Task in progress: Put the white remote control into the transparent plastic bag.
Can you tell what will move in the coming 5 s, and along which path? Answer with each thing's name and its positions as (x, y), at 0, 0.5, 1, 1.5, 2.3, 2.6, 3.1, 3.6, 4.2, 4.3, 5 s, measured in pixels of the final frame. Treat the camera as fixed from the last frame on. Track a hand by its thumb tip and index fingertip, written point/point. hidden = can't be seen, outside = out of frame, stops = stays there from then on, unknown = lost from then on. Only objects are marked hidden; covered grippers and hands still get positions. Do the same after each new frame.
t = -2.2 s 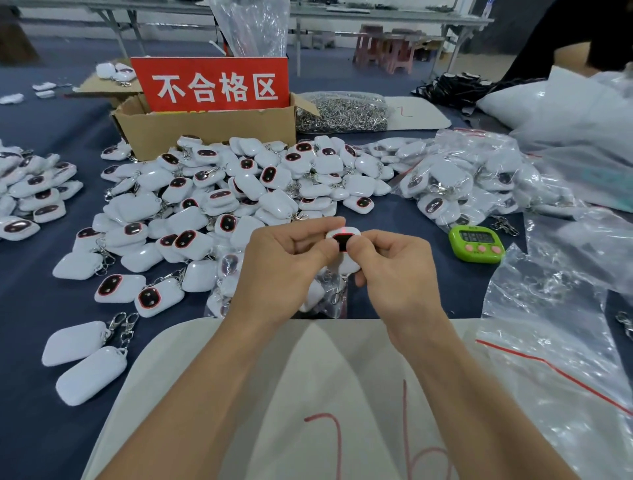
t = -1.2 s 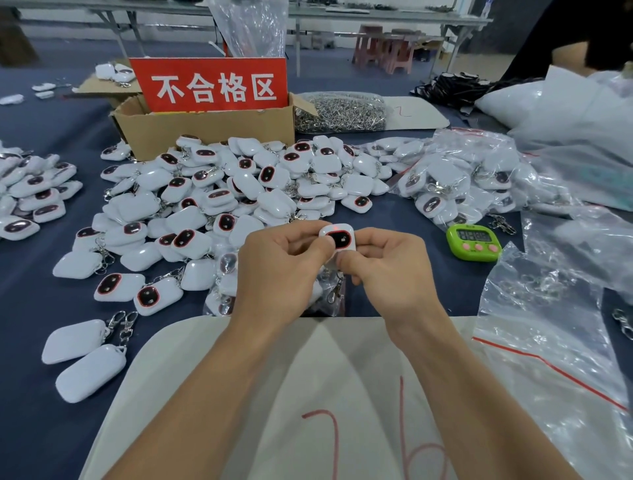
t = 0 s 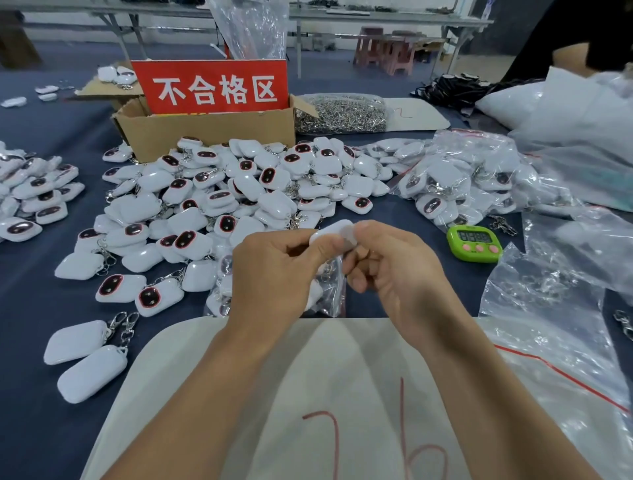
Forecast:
white remote control keychain: (333, 238) (369, 250) hidden hidden hidden hidden hidden hidden hidden hidden hidden
white remote control keychain: (357, 205) (357, 205) (357, 205) (357, 205) (365, 248) (353, 242) (351, 253) (341, 249) (342, 248) (344, 250) (343, 242)
transparent zip bag of remotes: (287, 285) (286, 276) (279, 272) (273, 272) (269, 279) stops
left hand: (344, 230)/(328, 260) (358, 280)/(317, 289) (318, 247)/(319, 270) (337, 265)/(328, 279) (331, 244)/(340, 222) (342, 244)/(343, 218) (343, 249)/(356, 236) (339, 236)/(352, 226) (337, 245)/(342, 216) (338, 251)/(345, 224) (349, 237)/(345, 250)
right hand: (351, 229)/(340, 250) (379, 234)/(381, 257) (336, 264)/(319, 275) (351, 212)/(360, 190) (359, 262)/(355, 254) (354, 251)/(348, 241) (353, 248)/(343, 239) (346, 255)/(335, 243) (340, 256)/(333, 237) (347, 259)/(336, 238) (360, 235)/(345, 241)

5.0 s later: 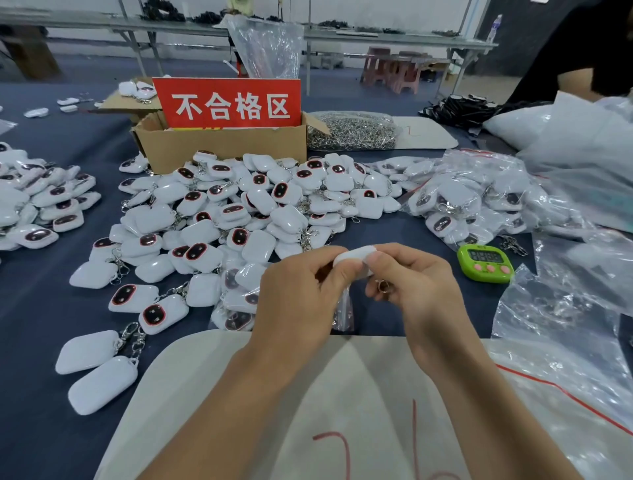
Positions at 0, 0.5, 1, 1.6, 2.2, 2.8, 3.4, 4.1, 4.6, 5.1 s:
transparent zip bag of remotes: (281, 296) (281, 296) (279, 292) (332, 287) (378, 247) (373, 258) (361, 243) (361, 250) (364, 251) (360, 256)
left hand: (362, 255)/(357, 267) (332, 249)/(349, 236) (343, 274)/(353, 244) (340, 243)/(374, 213) (333, 231)/(341, 203) (349, 227)/(350, 216) (326, 195)/(322, 197) (331, 205)/(331, 214) (338, 203)/(335, 208) (359, 216)/(356, 210)
right hand: (371, 253)/(356, 259) (372, 255)/(359, 265) (358, 269)/(362, 275) (351, 263)/(339, 261) (402, 179)/(389, 191) (375, 242)/(379, 219) (408, 210)/(402, 218) (404, 221)/(400, 232) (405, 222)/(404, 236) (395, 219)/(395, 229)

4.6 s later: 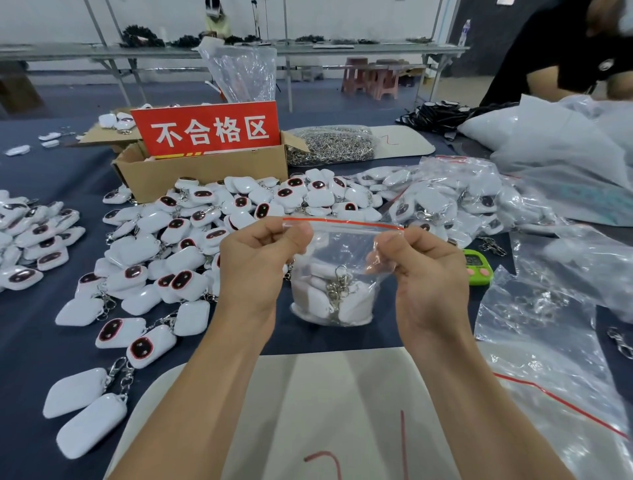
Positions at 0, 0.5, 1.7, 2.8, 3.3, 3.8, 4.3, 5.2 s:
left hand: (312, 225)/(310, 231) (334, 237)/(329, 231) (348, 244)/(344, 231) (330, 241)/(322, 242) (316, 227)/(325, 237) (301, 226)/(307, 236) (298, 215)/(315, 233) (348, 275)/(341, 239)
right hand: (379, 238)/(378, 253) (369, 236)/(369, 247) (349, 248)/(348, 248) (356, 240)/(349, 247) (366, 239)/(358, 247) (388, 231)/(367, 241) (374, 218)/(352, 252) (381, 233)/(364, 244)

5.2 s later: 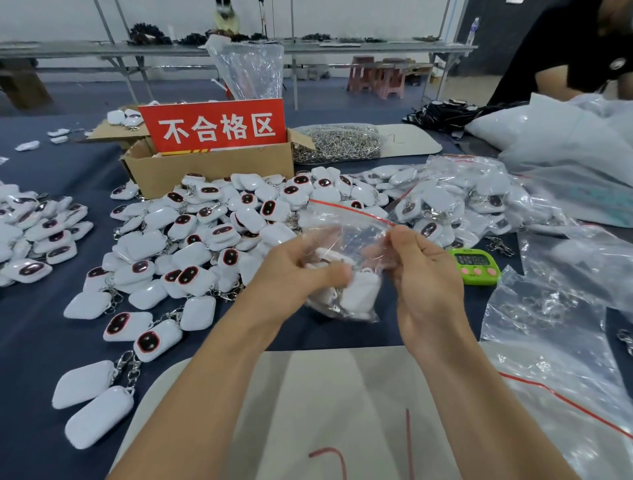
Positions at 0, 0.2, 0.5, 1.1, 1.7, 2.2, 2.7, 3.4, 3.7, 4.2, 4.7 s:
transparent zip bag of remotes: (346, 262) (329, 255) (346, 262) (423, 260) (517, 237) stops
transparent zip bag with red strip: (542, 313) (542, 313) (542, 313) (542, 313) (529, 321) (401, 302) (307, 260) (306, 259) (302, 254) (319, 242) (247, 257)
left hand: (355, 271)/(348, 236) (334, 253)/(329, 250) (338, 251)/(341, 249) (426, 244)/(417, 264) (512, 333)/(488, 282) (358, 297)/(383, 248) (284, 263)/(231, 214) (294, 262)/(295, 255) (316, 258)/(313, 266) (309, 287)/(299, 214) (268, 283)/(297, 235)
right hand: (388, 230)/(371, 241) (335, 262)/(341, 244) (346, 261)/(344, 266) (426, 250)/(429, 247) (540, 256)/(527, 237) (428, 282)/(437, 249) (361, 256)/(368, 284) (310, 280)/(314, 254) (324, 285)/(319, 292) (350, 251)/(335, 259) (343, 267)/(337, 249)

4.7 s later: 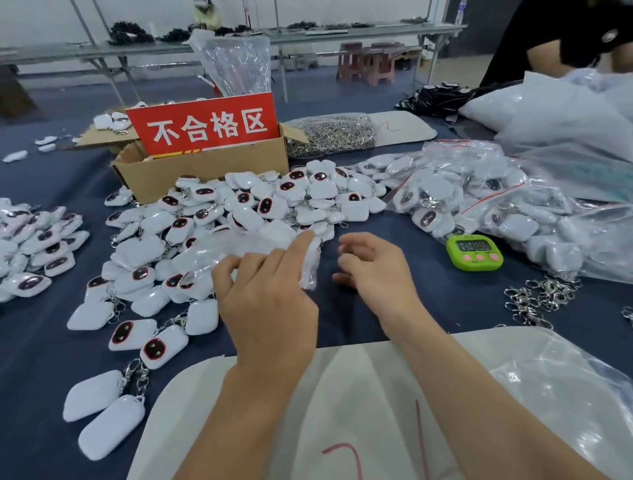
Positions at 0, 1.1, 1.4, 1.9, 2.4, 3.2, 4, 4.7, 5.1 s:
transparent zip bag with red strip: (247, 259) (222, 262) stops
white remote control keychain: hidden (358, 262) (338, 265) (336, 267) (337, 274) (336, 269) (346, 261) (345, 251) (348, 255)
left hand: (270, 283)/(297, 233) (307, 266)/(309, 260) (335, 266)/(347, 254) (327, 275)/(335, 264) (329, 274)/(339, 263) (331, 257)/(339, 249) (332, 269)/(337, 253) (337, 271)/(335, 225) (344, 268)/(337, 240)
right hand: (345, 261)/(337, 244) (361, 243)/(348, 248) (340, 280)/(327, 277) (339, 269)/(337, 278) (339, 277)/(334, 285) (330, 284)/(322, 275) (348, 262)/(348, 252) (350, 252)/(351, 238) (359, 245)/(351, 239)

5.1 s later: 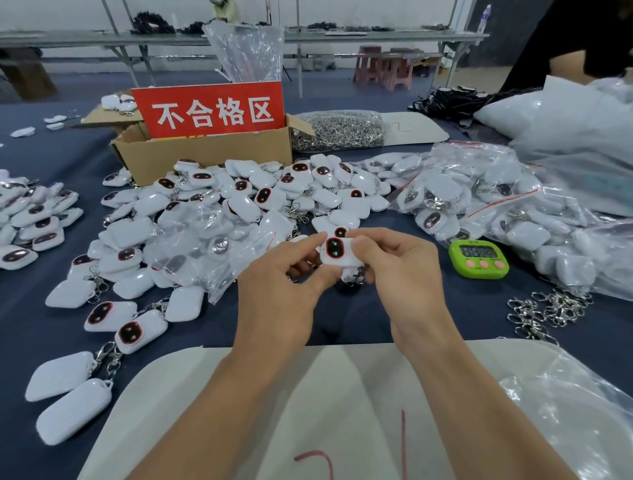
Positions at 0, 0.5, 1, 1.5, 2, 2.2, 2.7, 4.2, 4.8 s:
transparent zip bag with red strip: (214, 247) (215, 246) (256, 237) (261, 247) (263, 260) (263, 257) (237, 216) (234, 246) (234, 246)
white remote control keychain: (342, 250) (346, 241) (316, 245) (312, 255) (323, 256) (307, 249) hidden hidden hidden
white remote control keychain: (351, 274) (351, 274) hidden hidden hidden hidden (353, 269) (321, 267) (318, 270)
left hand: (337, 264)/(332, 233) (279, 243)/(278, 221) (288, 261)/(290, 265) (304, 254)/(304, 250) (300, 263)/(308, 265) (301, 261)/(312, 258) (209, 212)/(216, 206) (302, 241)/(325, 238) (320, 255)/(326, 242)
right hand: (355, 241)/(347, 234) (353, 244)/(355, 248) (328, 251)/(339, 254) (319, 268)/(329, 277) (333, 258)/(340, 269) (317, 266)/(314, 277) (339, 277)/(346, 249) (323, 266)/(310, 273) (314, 283)/(303, 280)

